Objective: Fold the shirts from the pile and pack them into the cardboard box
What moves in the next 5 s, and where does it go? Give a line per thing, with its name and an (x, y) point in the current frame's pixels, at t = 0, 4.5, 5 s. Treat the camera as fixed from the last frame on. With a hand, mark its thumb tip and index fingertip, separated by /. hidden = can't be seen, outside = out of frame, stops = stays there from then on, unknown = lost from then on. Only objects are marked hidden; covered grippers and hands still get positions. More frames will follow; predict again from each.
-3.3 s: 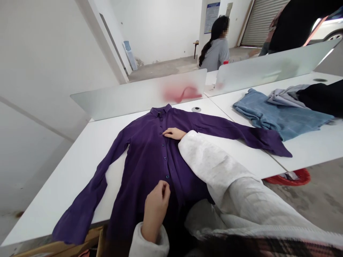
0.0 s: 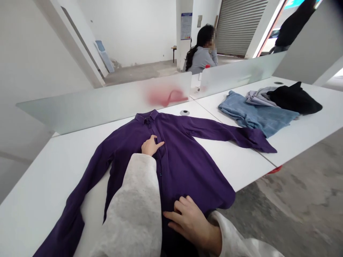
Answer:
left hand: (164, 142)/(157, 139) (149, 126)/(149, 123) (149, 123)/(148, 122)

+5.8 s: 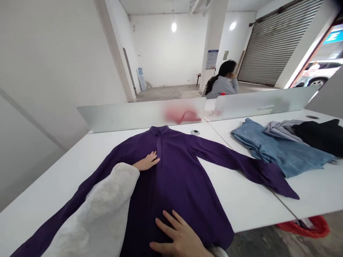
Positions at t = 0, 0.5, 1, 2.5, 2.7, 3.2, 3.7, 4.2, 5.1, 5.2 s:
purple button-up shirt: (158, 180) (156, 175) (155, 177) (158, 176) (153, 178) (158, 175) (161, 172) (160, 174) stops
left hand: (159, 159)/(159, 156) (157, 152)/(156, 154) (164, 157)/(164, 149) (164, 158)/(165, 152) (154, 146)/(163, 147) (155, 158)/(161, 155) (148, 162)/(153, 162) (138, 165)/(144, 161) (122, 176)/(126, 170) (120, 178)/(124, 172)
right hand: (161, 254)/(150, 247) (161, 255)/(151, 245) (163, 254)/(149, 246) (286, 163)/(293, 167) (237, 135)/(243, 129) (186, 146)/(185, 141) (188, 150)/(189, 144) (198, 146)/(196, 140) (192, 150)/(190, 145) (192, 150)/(190, 145)

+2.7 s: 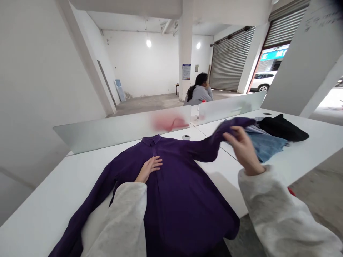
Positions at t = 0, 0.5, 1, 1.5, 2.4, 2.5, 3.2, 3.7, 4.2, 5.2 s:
purple button-up shirt: (162, 187) (162, 185) (163, 182) (162, 184) (161, 182) (160, 183) (159, 187) (164, 186) (171, 184) (164, 185)
left hand: (153, 156)/(160, 156) (156, 168)/(160, 165) (150, 174)/(154, 173) (141, 179)/(145, 174) (124, 195)/(126, 189) (122, 197)/(123, 190) outside unknown
right hand: (227, 134)/(230, 129) (183, 151)/(180, 147) (184, 154)/(184, 149) (192, 150)/(190, 145) (187, 155)/(185, 150) (187, 155)/(185, 150) (188, 155)/(186, 151) (188, 155)/(185, 151) (188, 153)/(185, 149) (191, 211)/(176, 196)

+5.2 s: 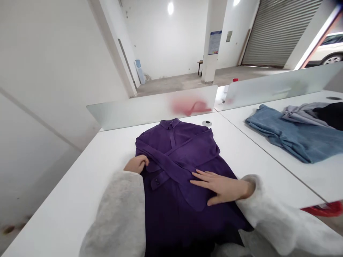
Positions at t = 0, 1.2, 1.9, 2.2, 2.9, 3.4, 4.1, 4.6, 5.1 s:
left hand: (142, 164)/(148, 167) (176, 170)/(178, 158) unknown
right hand: (206, 197)/(191, 180) (204, 121)/(197, 121) (212, 157)/(213, 157) (209, 177)/(210, 175) (213, 185)/(218, 192) (216, 151)/(212, 145) (215, 143)/(212, 134) (215, 143)/(212, 137) (213, 144)/(208, 135)

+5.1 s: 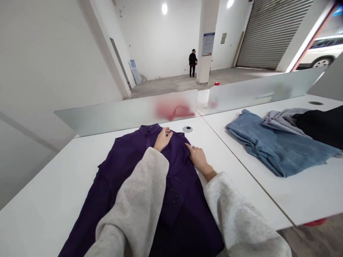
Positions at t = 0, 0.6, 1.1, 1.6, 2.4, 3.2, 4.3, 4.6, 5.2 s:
left hand: (171, 131)/(170, 128) (106, 193)/(104, 195) (120, 181)/(115, 183) (107, 181)/(105, 187) (158, 137)/(160, 137) (180, 131)/(181, 133) (187, 139)/(188, 135) (186, 138)/(188, 135) (165, 137)/(169, 134)

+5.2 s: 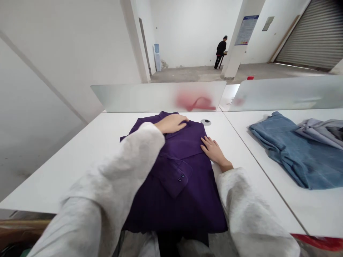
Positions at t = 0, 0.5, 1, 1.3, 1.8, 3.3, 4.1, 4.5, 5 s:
purple button-up shirt: (166, 158) (165, 160) (160, 159) (160, 159) (158, 160) (158, 162) (158, 161) (159, 159) (160, 158)
left hand: (186, 124)/(190, 122) (145, 149)/(149, 147) (147, 152)/(152, 149) (148, 154)/(153, 150) (148, 154)/(153, 151) (131, 145)/(133, 144) (127, 140)/(129, 139) (127, 156)/(129, 148) (142, 222)/(146, 221)
right hand: (202, 146)/(201, 138) (211, 144)/(207, 143) (188, 164)/(188, 164) (184, 168)/(182, 162) (183, 172)/(179, 165) (195, 168)/(197, 163) (188, 176)/(187, 171) (189, 143)/(186, 141) (173, 132)/(168, 125)

